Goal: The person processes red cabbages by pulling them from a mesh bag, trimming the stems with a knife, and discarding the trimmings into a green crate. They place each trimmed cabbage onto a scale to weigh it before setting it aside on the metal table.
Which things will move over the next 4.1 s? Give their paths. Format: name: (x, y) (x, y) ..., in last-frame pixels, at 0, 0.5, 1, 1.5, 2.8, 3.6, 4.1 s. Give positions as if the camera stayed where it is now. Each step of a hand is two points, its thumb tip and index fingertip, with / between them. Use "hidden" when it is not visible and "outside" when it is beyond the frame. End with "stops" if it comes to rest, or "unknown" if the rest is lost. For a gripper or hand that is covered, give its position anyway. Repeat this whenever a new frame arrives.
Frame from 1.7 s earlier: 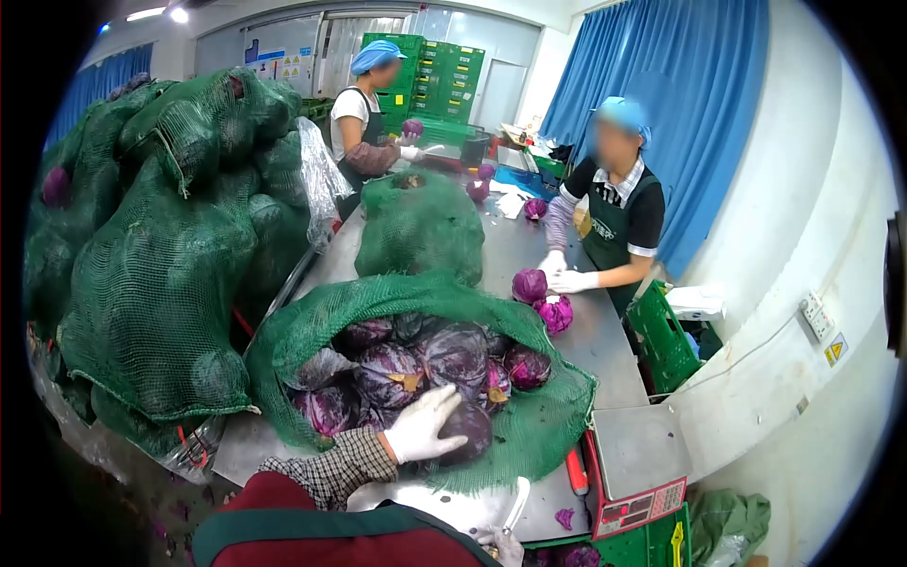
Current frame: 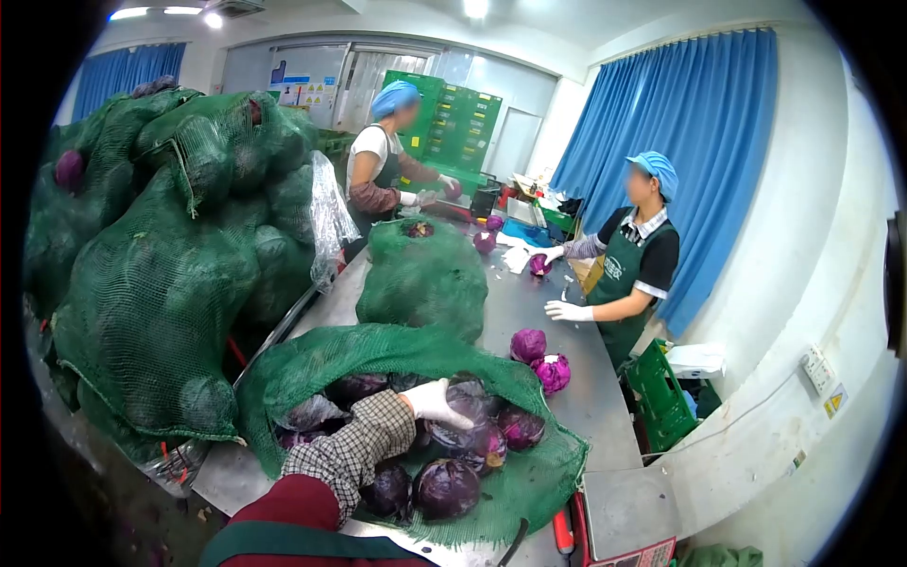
large red cabbage: hidden (461, 419) (507, 502) (471, 560) (494, 559) stops
curved knife: hidden (514, 550) (564, 516) (528, 558) outside outside hidden

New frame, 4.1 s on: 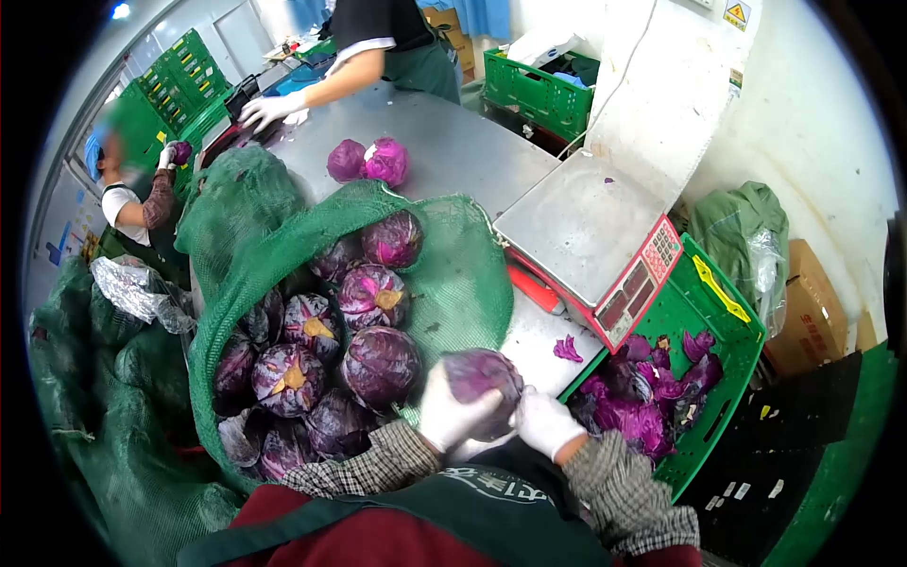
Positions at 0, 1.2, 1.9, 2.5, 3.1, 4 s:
large red cabbage: (479, 391) (501, 394) (497, 400) (509, 401) (511, 393) (497, 389)
left hand: (493, 395)/(467, 359) (499, 431)/(498, 356) (515, 430)/(471, 368) (520, 439)/(498, 363) (524, 420)/(488, 357) (503, 425)/(467, 345)
right hand: (521, 405)/(527, 401) (656, 429)/(666, 407) (557, 398)/(554, 395) (551, 422)/(563, 387) (529, 404)/(535, 377) (649, 418)/(669, 393)

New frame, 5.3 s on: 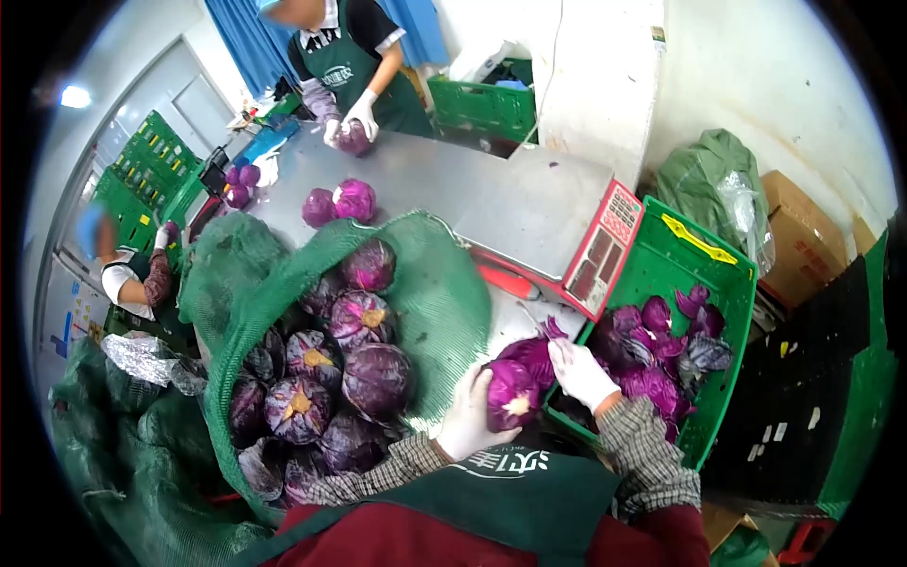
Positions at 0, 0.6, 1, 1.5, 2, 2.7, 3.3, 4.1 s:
large red cabbage: (507, 395) (466, 394) (493, 373) (497, 369) (497, 361) (463, 392) (493, 392) (447, 356)
curved knife: (537, 325) (679, 332) (530, 382) hidden hidden (528, 347) (556, 360) (622, 349)
left hand: (513, 427)/(485, 368) (452, 374)/(462, 373) (497, 420)/(463, 350) (506, 402)/(473, 337) (517, 393)/(470, 330) (459, 394)/(443, 370) (473, 381)/(481, 358) (409, 341)/(456, 328)
right hand: (554, 359)/(553, 349) (660, 357)/(682, 328) (521, 402)/(527, 364) (522, 385)/(528, 356) (512, 353)/(509, 339) (547, 385)/(543, 372) (544, 409)/(544, 385) (603, 402)/(604, 390)

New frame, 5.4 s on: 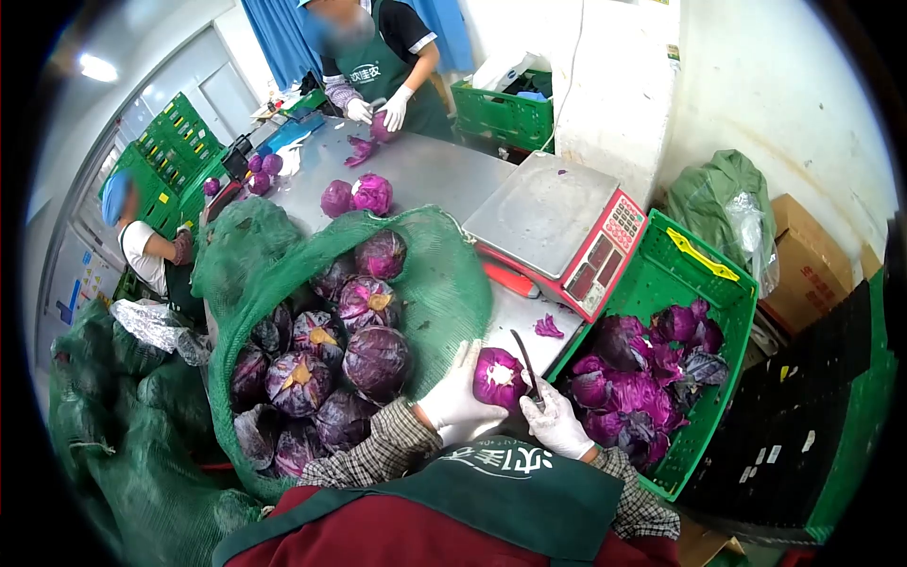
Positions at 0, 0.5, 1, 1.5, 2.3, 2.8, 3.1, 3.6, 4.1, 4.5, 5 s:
large red cabbage: (497, 378) (500, 379) (500, 377) (495, 384) (443, 371) (446, 375) (448, 380) (426, 359) (426, 360) (448, 379) (459, 375)
curved knife: (527, 367) (509, 364) (500, 354) (539, 328) (645, 346) (471, 345) (472, 350) (503, 338) (479, 322) (480, 360) (439, 395)
left hand: (503, 413)/(476, 343) (507, 414)/(478, 343) (508, 410)/(480, 341) (499, 422)/(475, 353) (409, 358)/(446, 347) (415, 356)/(454, 347) (418, 359)/(452, 351) (393, 351)/(432, 335) (398, 357)/(423, 333) (426, 365)/(460, 367) (433, 364)/(456, 376)
right hand: (523, 401)/(526, 373) (525, 390)/(529, 368) (516, 379)/(522, 359) (545, 362)/(547, 350) (636, 365)/(651, 350) (477, 388)/(471, 361) (488, 390)/(486, 380) (496, 388)/(494, 362) (470, 373)/(468, 352) (473, 407)/(476, 407) (456, 444)/(450, 440)

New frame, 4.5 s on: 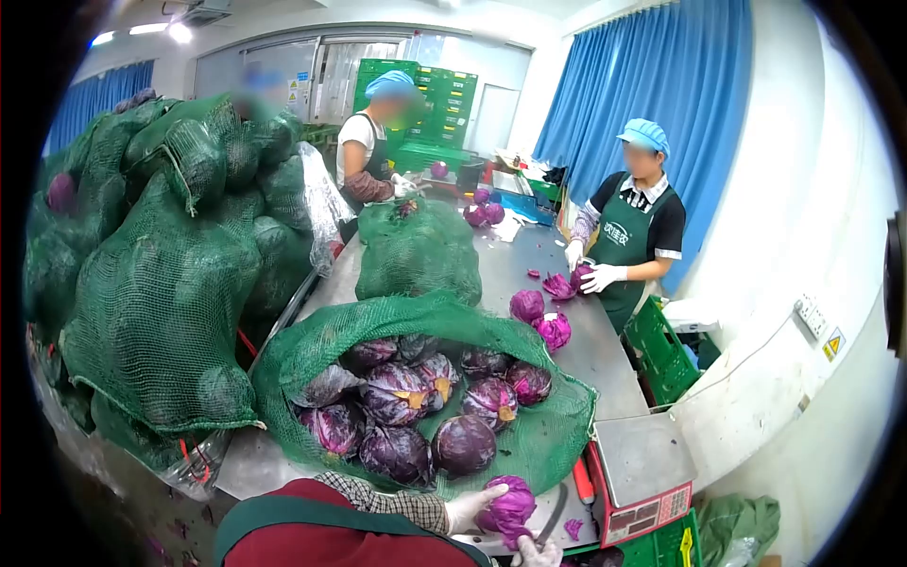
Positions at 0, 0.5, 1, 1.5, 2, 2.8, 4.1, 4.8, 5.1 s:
large red cabbage: (505, 505) (500, 505) (500, 504) (502, 496) (553, 485) (540, 514) (552, 566) (573, 550) (666, 461)
curved knife: (553, 517) (506, 514) (506, 515) (510, 525) (623, 549) (590, 526) outside (604, 555) (618, 559)
left hand: (506, 486)/(515, 503) (501, 486)/(492, 501) (504, 487)/(496, 501) (495, 469)/(511, 489) (526, 452)/(560, 479) (525, 475)/(547, 500) (560, 544)/(557, 558) (555, 553)/(568, 529) (650, 482)/(652, 441)
right hand: (518, 539)/(517, 539) (481, 549)/(479, 543) (480, 548)/(479, 542) (492, 550)/(488, 543) (589, 566)/(597, 560) (561, 538)/(576, 531) outside/(562, 563) (574, 552)/(574, 537) (598, 565)/(603, 551)

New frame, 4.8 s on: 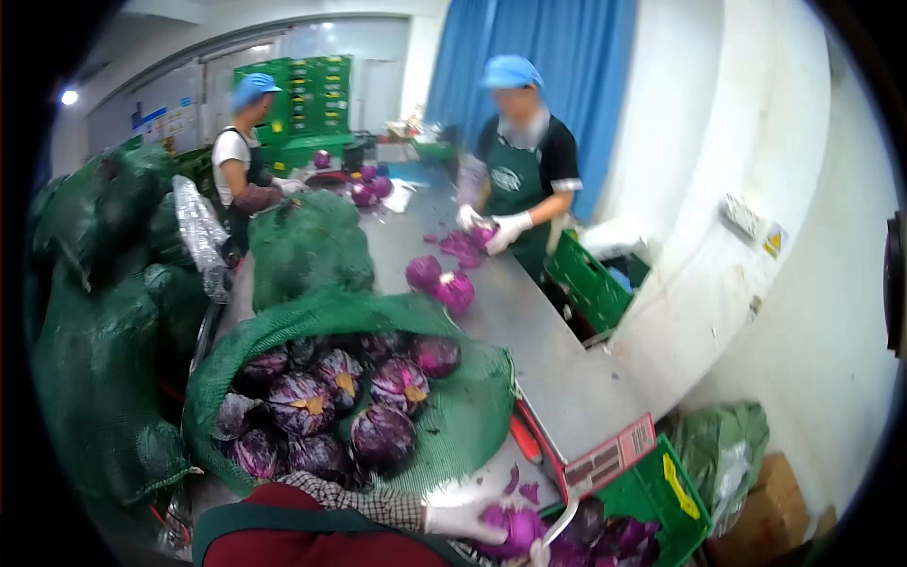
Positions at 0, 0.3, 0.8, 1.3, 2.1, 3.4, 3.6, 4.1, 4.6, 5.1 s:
large red cabbage: (510, 532) (592, 415) (605, 403) (605, 403) (600, 400) (558, 552) (580, 521) (543, 318) (562, 337) (555, 346)
curved knife: (561, 522) (579, 522) (546, 483) (556, 491) (572, 505) outside (602, 553) (496, 481) (517, 482) (526, 475)
left hand: (502, 532)/(513, 502) (586, 436)/(578, 389) (576, 386)/(560, 335) (547, 393)/(535, 349) (582, 426)/(586, 362) (514, 561)/(572, 515) (530, 533)/(592, 485) (545, 321)/(529, 307) (564, 351)/(547, 322) (447, 336)/(432, 305)
right hand: (523, 527)/(525, 507) (556, 534)/(562, 515) (501, 515)/(509, 498) outside (540, 520)/(545, 512) outside outside (491, 498)/(498, 495) (502, 497)/(505, 495) (504, 496)/(504, 496)

